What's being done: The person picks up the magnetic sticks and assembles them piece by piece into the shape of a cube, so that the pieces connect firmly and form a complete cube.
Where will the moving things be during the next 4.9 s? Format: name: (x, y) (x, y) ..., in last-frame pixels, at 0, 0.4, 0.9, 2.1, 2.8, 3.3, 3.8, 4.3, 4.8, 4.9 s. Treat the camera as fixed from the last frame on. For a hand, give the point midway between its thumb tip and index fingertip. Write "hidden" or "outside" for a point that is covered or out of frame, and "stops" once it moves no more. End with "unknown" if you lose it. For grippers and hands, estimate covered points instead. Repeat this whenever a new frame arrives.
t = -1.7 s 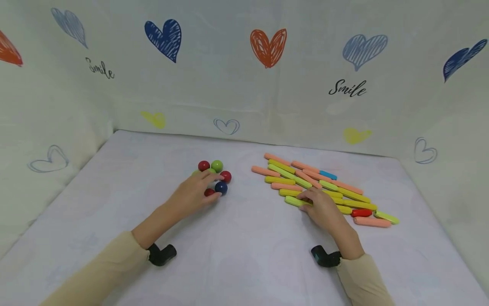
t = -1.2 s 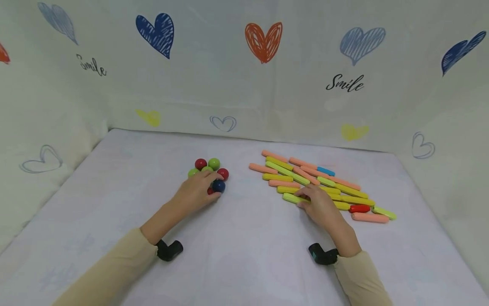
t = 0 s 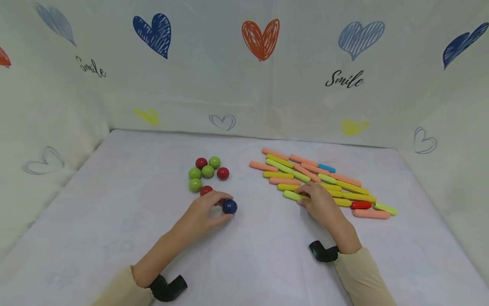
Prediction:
dark blue magnetic ball: (230, 207) (229, 218) (229, 217) (229, 218) (228, 219) (228, 222) stops
lime green magnetic stick: (298, 197) (299, 197) (299, 197) (290, 198) (259, 222) (253, 223) stops
left hand: (228, 211) (228, 224) (228, 221) (225, 223) (226, 222) (228, 225) (234, 228) stops
right hand: (295, 198) (296, 199) (296, 199) (289, 201) (256, 226) (250, 228) (248, 229) (246, 218) (228, 180) (226, 177)

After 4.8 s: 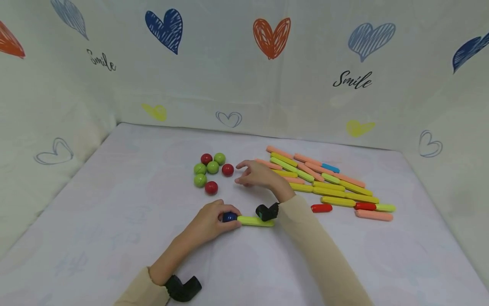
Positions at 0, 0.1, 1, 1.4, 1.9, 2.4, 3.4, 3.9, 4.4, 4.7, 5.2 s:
red magnetic ball: (228, 170) (228, 170) (221, 168) (220, 169) (233, 176) (264, 202) (280, 222) (282, 221) (281, 226) stops
right hand: (233, 176) (230, 174) (221, 170) (216, 166) (229, 178) (262, 206) (278, 226) (280, 228) (313, 206) (330, 203) (338, 204)

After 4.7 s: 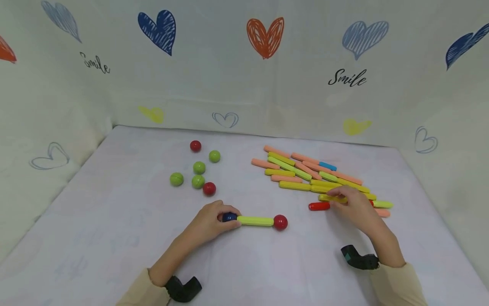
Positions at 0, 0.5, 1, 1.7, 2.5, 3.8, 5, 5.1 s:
dark blue magnetic ball: (230, 218) (230, 218) (230, 218) (229, 221) (228, 226) (227, 237) stops
yellow magnetic stick: (335, 199) (336, 198) (337, 202) (338, 186) (285, 203) (279, 208) stops
red magnetic ball: (209, 189) (209, 189) (209, 189) (209, 189) (209, 189) (210, 189) (246, 185) (251, 185)
left hand: (238, 224) (238, 224) (238, 223) (238, 225) (236, 232) (208, 191) (245, 185) (251, 184)
right hand: (328, 201) (336, 202) (336, 205) (334, 193) (278, 214) stops

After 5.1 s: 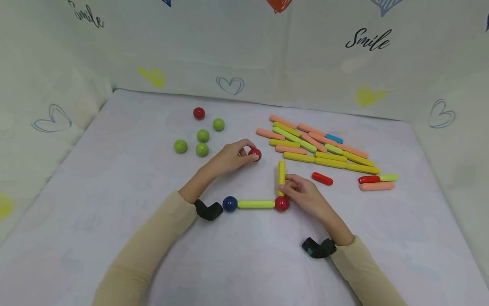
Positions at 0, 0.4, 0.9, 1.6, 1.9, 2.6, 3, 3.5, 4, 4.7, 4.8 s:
red magnetic ball: (255, 155) (269, 152) (275, 155) (277, 155) (278, 156) (275, 160) stops
left hand: (255, 154) (269, 153) (274, 155) (277, 155) (275, 155) (229, 209) (228, 206) stops
right hand: (278, 184) (277, 183) (278, 184) (277, 185) (278, 184) (278, 186) (280, 187) (291, 164) (301, 151) (302, 163) (302, 162)

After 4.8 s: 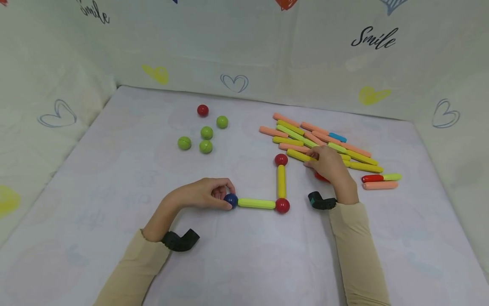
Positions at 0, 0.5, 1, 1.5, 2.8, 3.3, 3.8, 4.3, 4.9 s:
dark blue magnetic ball: (231, 201) (231, 201) (229, 198) (222, 185) (215, 175) stops
lime green magnetic stick: (257, 204) (257, 204) (255, 202) (244, 198) (233, 190) stops
red magnetic ball: (283, 206) (283, 206) (280, 205) (267, 209) (252, 207) stops
yellow magnetic stick: (281, 182) (281, 182) (280, 181) (276, 187) (268, 189) stops
red magnetic ball: (281, 160) (281, 160) (280, 160) (284, 167) (282, 173) stops
yellow magnetic stick: (302, 157) (294, 147) (274, 143) (271, 145) (266, 155) stops
right hand: (305, 160) (296, 150) (276, 150) (273, 153) (268, 160) stops

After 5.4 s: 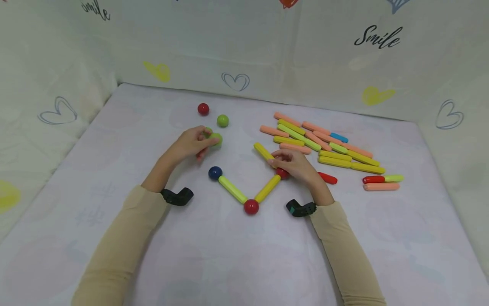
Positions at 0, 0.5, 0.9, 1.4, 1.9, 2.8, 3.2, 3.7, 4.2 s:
dark blue magnetic ball: (215, 173) (215, 173) (215, 173) (215, 173) (215, 173) (215, 173) (221, 168) (231, 155) (237, 154)
lime green magnetic stick: (232, 190) (232, 190) (232, 190) (232, 190) (232, 190) (232, 190) (233, 188) (229, 176) (235, 175)
red magnetic ball: (251, 207) (251, 207) (251, 207) (251, 207) (251, 207) (251, 207) (245, 210) (229, 200) (233, 198)
yellow magnetic stick: (267, 189) (267, 189) (267, 189) (267, 189) (267, 189) (267, 189) (267, 196) (255, 201) (259, 201)
red magnetic ball: (283, 173) (283, 173) (283, 173) (283, 173) (283, 173) (283, 173) (286, 183) (281, 201) (285, 203)
yellow magnetic stick: (265, 155) (265, 154) (265, 154) (264, 156) (264, 156) (266, 156) (272, 164) (276, 177) (283, 179)
green magnetic ball: (215, 139) (238, 135) (244, 142) (248, 143) (249, 143) (251, 142) (260, 148) (272, 156) (282, 158)
left hand: (213, 138) (235, 134) (243, 140) (247, 142) (244, 140) (216, 194) (230, 194) (225, 182) (230, 179)
right hand: (268, 159) (268, 159) (268, 159) (267, 160) (267, 160) (268, 161) (274, 170) (276, 185) (281, 189)

